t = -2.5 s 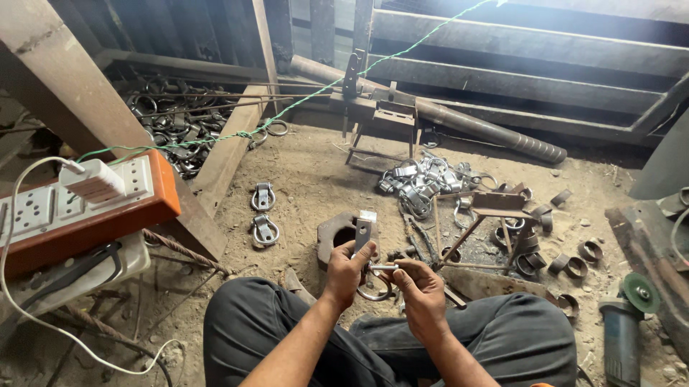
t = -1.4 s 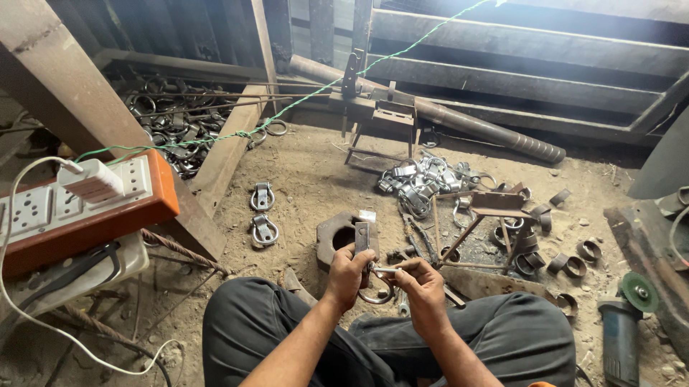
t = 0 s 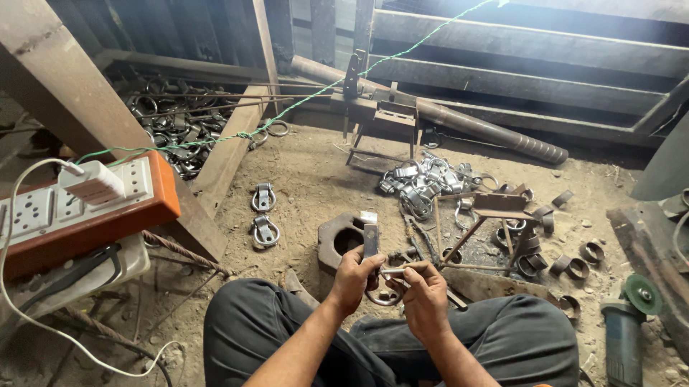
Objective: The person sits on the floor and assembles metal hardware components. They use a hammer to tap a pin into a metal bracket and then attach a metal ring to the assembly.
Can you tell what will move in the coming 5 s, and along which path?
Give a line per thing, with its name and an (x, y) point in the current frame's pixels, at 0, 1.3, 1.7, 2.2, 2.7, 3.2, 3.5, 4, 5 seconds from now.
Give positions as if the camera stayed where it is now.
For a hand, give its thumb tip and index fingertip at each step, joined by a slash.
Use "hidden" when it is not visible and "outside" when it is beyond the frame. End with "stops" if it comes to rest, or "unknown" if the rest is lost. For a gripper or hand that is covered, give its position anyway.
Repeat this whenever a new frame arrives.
small steel bolt: (393, 271) (390, 267) (391, 263) (398, 256) (393, 248) (394, 250) (396, 251) (396, 253) (395, 256)
left hand: (381, 254)/(383, 257) (383, 253)/(384, 257) (383, 252)/(383, 255) (389, 250)/(390, 246) (381, 244)/(383, 241) (381, 248)/(384, 242) (386, 250)/(387, 242) stops
right hand: (411, 270)/(407, 268) (399, 270)/(395, 264) (396, 266)/(394, 260) (397, 259)/(402, 251) (383, 270)/(400, 246) (385, 269)/(400, 247) (389, 265)/(399, 247) (392, 261)/(397, 250) (392, 262)/(396, 252)

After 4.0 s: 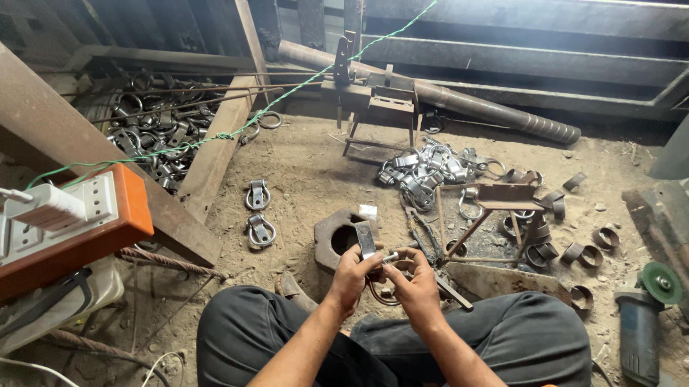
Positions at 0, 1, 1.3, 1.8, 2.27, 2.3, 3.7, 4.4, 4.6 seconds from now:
metal bracket with ring: (372, 260) (373, 262) (374, 261) (376, 263) (376, 266) (377, 266) (379, 267) stops
left hand: (378, 253)/(382, 246) (380, 254)/(383, 248) (381, 255)/(383, 247) (384, 257)/(387, 249) (380, 268)/(385, 253) (379, 269)/(386, 253) (386, 272)/(387, 256) (374, 268)/(390, 259) (375, 267)/(390, 257)
right hand: (386, 266)/(393, 253) (387, 266)/(391, 254) (385, 267)/(391, 254) (374, 286)/(387, 248) (379, 277)/(387, 252) (379, 277)/(386, 252) (397, 265)/(399, 252) (398, 263)/(397, 252) (388, 268)/(397, 250)

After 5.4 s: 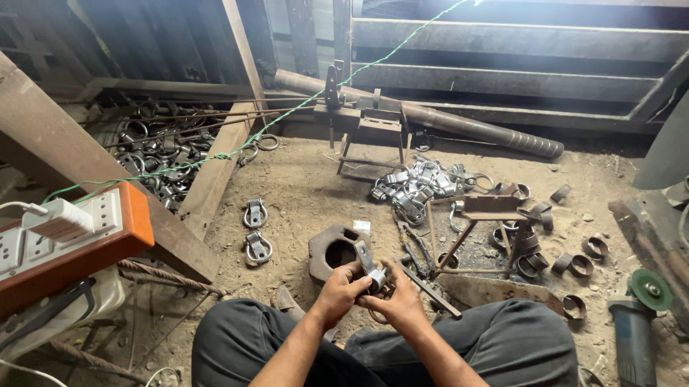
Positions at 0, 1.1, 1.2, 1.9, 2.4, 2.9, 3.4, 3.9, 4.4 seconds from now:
left hand: (371, 278)/(381, 267) (359, 272)/(379, 264) (365, 273)/(380, 263) (371, 269)/(376, 264) (363, 260)/(372, 259) (365, 261)/(371, 253) (361, 260)/(373, 257) (368, 264)/(374, 260) (371, 266)/(374, 265)
right hand: (357, 300)/(380, 258) (372, 298)/(384, 258) (373, 298)/(384, 258) (374, 302)/(376, 263) (370, 296)/(379, 262) (368, 294)/(376, 256) stops

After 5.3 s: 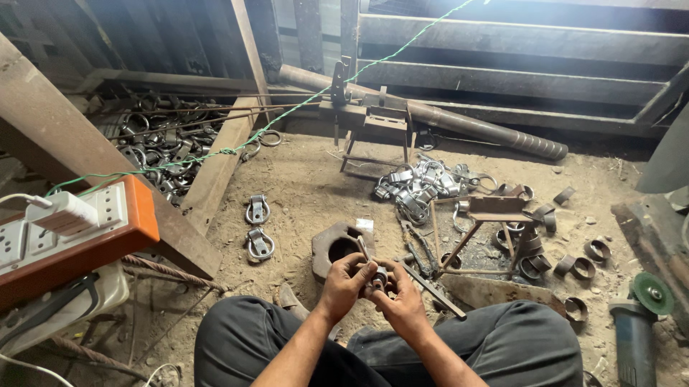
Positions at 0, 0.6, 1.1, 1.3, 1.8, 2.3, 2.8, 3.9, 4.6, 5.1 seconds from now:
metal bracket with ring: (377, 276) (376, 277) (374, 277) (374, 277) (360, 272) (334, 257) (321, 251) (330, 251) (332, 254) (331, 266)
left hand: (373, 262)/(376, 265) (378, 270)/(382, 268) (380, 269)/(380, 270) (378, 266)/(378, 267) (357, 249)/(368, 256) (323, 237)/(334, 246) (302, 230)/(315, 242) (316, 229)/(329, 237) (321, 235)/(334, 244) (319, 247)/(328, 256)
right hand: (369, 290)/(376, 261) (367, 290)/(375, 263) (367, 291)/(374, 261) (364, 291)/(374, 262) (365, 287)/(379, 252) (372, 286)/(373, 267) (361, 317)/(358, 303) (355, 318)/(347, 312) (350, 323)/(351, 318) (347, 320)/(352, 304)

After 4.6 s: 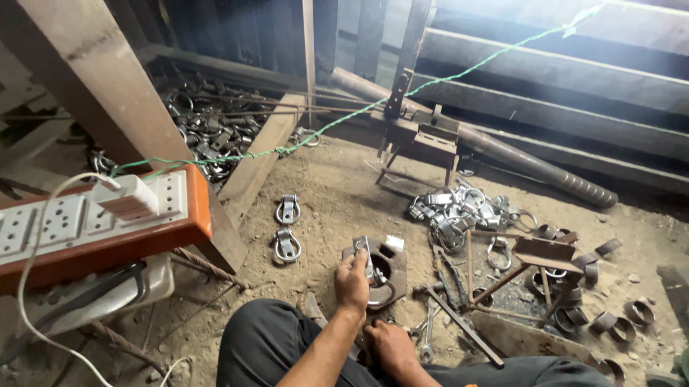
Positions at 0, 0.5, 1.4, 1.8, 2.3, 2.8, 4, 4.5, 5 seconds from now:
metal bracket with ring: (369, 271) (365, 282) (394, 307) (397, 306) (397, 303) (397, 300) (396, 298) (390, 287) (388, 284)
small metal nut: hidden hidden (409, 316) (411, 314) (411, 311) (407, 307) (407, 304) (401, 295) (399, 292)
left hand: (361, 250)/(372, 260) (356, 261)/(364, 271) (392, 281)/(400, 297) (394, 280)/(403, 294) (398, 278)/(406, 293) (395, 274)/(401, 291) (398, 271)/(400, 291) (389, 264)/(395, 280) (384, 261)/(393, 270)
right hand: (369, 341)/(370, 336) (367, 338)/(374, 322) (413, 324)/(414, 315) (414, 321)/(417, 314) (412, 317)/(418, 305) (409, 313)/(413, 308) (411, 311)/(413, 302) (428, 313)/(424, 312) (435, 330)/(437, 331)

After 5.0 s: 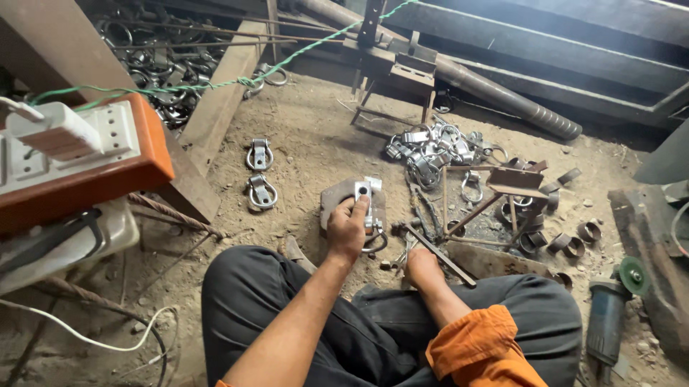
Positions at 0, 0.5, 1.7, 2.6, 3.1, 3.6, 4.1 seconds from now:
metal bracket with ring: (368, 218) (366, 225) (367, 245) (361, 225) (365, 235) (360, 226) (358, 240)
steel wrench: hidden hidden (404, 258) (389, 258) (405, 250) (382, 257) (390, 265)
left hand: (364, 196)/(373, 205) (362, 201)/(369, 216) (364, 216)/(371, 231) (356, 200)/(357, 209) (361, 203)/(368, 222) (351, 203)/(360, 211) (348, 213)/(361, 220)
right hand: (411, 263)/(413, 264) (402, 258)/(407, 255) (401, 262)/(397, 253) (391, 254)/(377, 253) (397, 250)/(395, 246) (387, 252)/(386, 272) (389, 263)/(390, 275)

